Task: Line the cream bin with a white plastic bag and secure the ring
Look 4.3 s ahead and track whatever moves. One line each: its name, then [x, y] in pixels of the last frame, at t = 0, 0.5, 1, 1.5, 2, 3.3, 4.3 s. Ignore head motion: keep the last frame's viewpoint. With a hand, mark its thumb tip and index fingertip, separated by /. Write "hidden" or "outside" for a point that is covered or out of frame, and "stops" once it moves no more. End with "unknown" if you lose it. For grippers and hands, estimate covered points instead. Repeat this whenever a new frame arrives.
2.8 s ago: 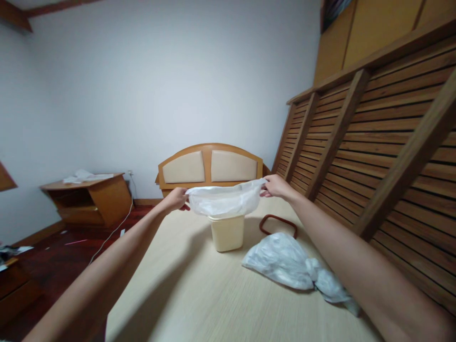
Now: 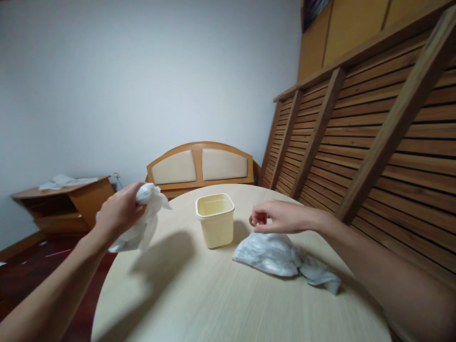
empty white plastic bag: [141, 220] [159, 254] [155, 253] stops
white plastic bag with scraps inside: [276, 256] [270, 254] [249, 275] [236, 283] [235, 288] [236, 275] [273, 294]
left hand: [149, 203]/[152, 193] [168, 247]/[175, 217] [241, 264]/[235, 260] [235, 256]/[228, 260] [236, 269]/[239, 273] [239, 247]/[236, 248] [270, 256]/[257, 227]
right hand: [255, 233]/[256, 230] [294, 261]/[283, 249] [246, 257]/[240, 236] [251, 270]/[248, 261] [256, 273]/[251, 270] [264, 256]/[261, 253] [242, 210]/[240, 217]

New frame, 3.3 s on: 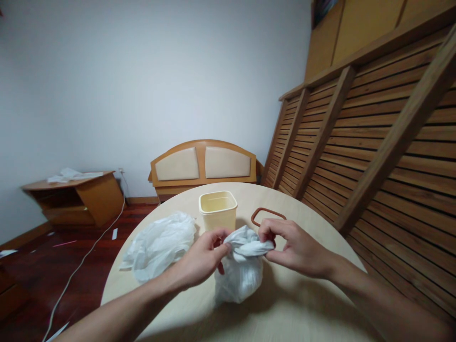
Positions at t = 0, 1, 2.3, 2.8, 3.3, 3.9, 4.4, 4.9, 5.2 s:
white plastic bag with scraps inside: [241, 266] [276, 282] [248, 228] [261, 209] [243, 194] [266, 225] [282, 218] [287, 237] [272, 247]
left hand: [242, 243]/[239, 243] [272, 252]/[260, 224] [228, 181]/[230, 193] [265, 176]/[249, 159] [194, 114]/[201, 122] [249, 214]/[253, 186] [228, 273]/[234, 240] [218, 238]/[221, 241] [195, 207]/[193, 210]
right hand: [266, 252]/[263, 249] [246, 207]/[243, 214] [261, 178]/[255, 162] [250, 135]/[253, 138] [286, 103]/[285, 108] [287, 205]/[275, 199] [308, 182]/[307, 185] [296, 201]/[290, 195] [308, 180]/[303, 180]

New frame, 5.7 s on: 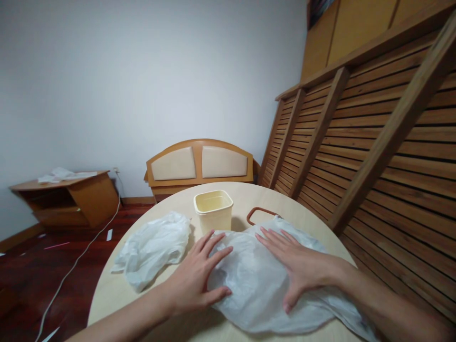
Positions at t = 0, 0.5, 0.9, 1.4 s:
white plastic bag with scraps inside: [264, 280] [263, 263] [264, 270] [263, 263]
left hand: [227, 292]/[233, 250] [230, 301]/[240, 249] [245, 308]/[253, 252] [230, 291]/[240, 241]
right hand: [288, 306]/[257, 235] [283, 261]/[260, 233] [283, 306]/[262, 243] [277, 266]/[264, 263]

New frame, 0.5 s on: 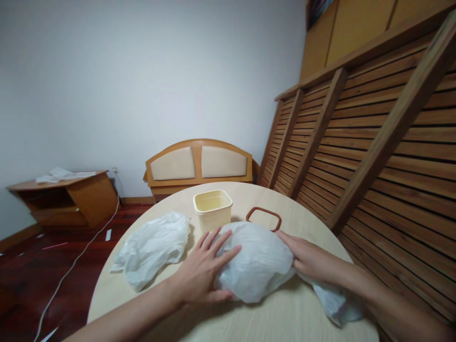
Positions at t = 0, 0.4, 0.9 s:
left hand: [230, 300]/[240, 249] [244, 307]/[253, 252] [229, 290]/[240, 241]
right hand: [282, 260]/[260, 232] [282, 305]/[261, 243] [276, 265]/[263, 262]

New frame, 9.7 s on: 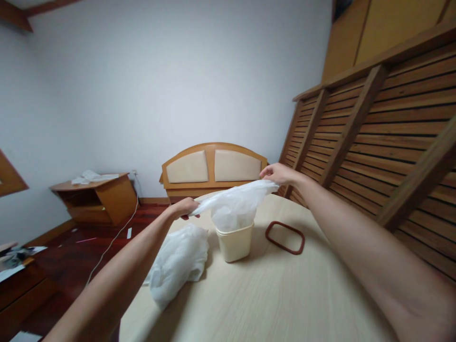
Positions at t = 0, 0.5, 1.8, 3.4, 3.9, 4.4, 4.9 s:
white plastic bag with scraps inside: [235, 205] [231, 217] [238, 242] [254, 264] [254, 271] [252, 273] [250, 266]
small cream bin: [235, 240] [235, 240] [235, 240] [248, 256] [249, 261] [246, 262] [247, 255]
left hand: [203, 211]/[202, 212] [208, 215]/[210, 216] [227, 239]/[222, 219] [244, 267]/[221, 225] [249, 275]/[217, 227] [242, 275]/[211, 228] [240, 261]/[219, 229]
right hand: [260, 183]/[259, 179] [249, 198]/[249, 203] [262, 239]/[261, 241] [253, 220]/[253, 222] [255, 215]/[245, 224] [257, 260]/[256, 247] [255, 272]/[268, 221]

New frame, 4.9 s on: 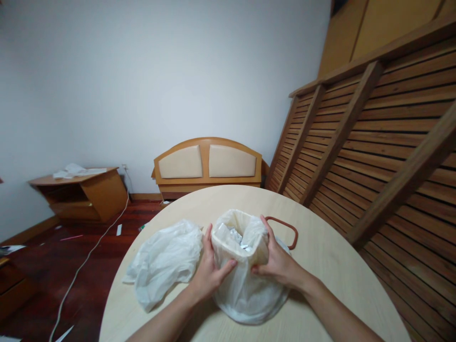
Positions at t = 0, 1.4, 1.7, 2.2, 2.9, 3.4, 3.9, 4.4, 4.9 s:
white plastic bag with scraps inside: [244, 262] [245, 257] [246, 258] [252, 262] [250, 263] [247, 270] [242, 271] stops
small cream bin: [240, 252] [242, 250] [243, 250] [248, 252] [244, 252] [239, 258] [236, 259] [240, 260] [239, 262]
left hand: [233, 258]/[211, 225] [242, 270]/[219, 222] [239, 263]/[212, 216] [233, 263]/[216, 225] [244, 219]/[248, 214] [236, 224]/[235, 220] [239, 230]/[239, 222] [231, 240]/[241, 216] [235, 241]/[241, 216]
right hand: [249, 269]/[263, 216] [251, 278]/[245, 234] [257, 270]/[262, 213] [262, 268]/[259, 222] [264, 251]/[263, 231] [261, 259]/[256, 240] [266, 251]/[254, 248] [260, 282]/[252, 246] [256, 278]/[247, 256]

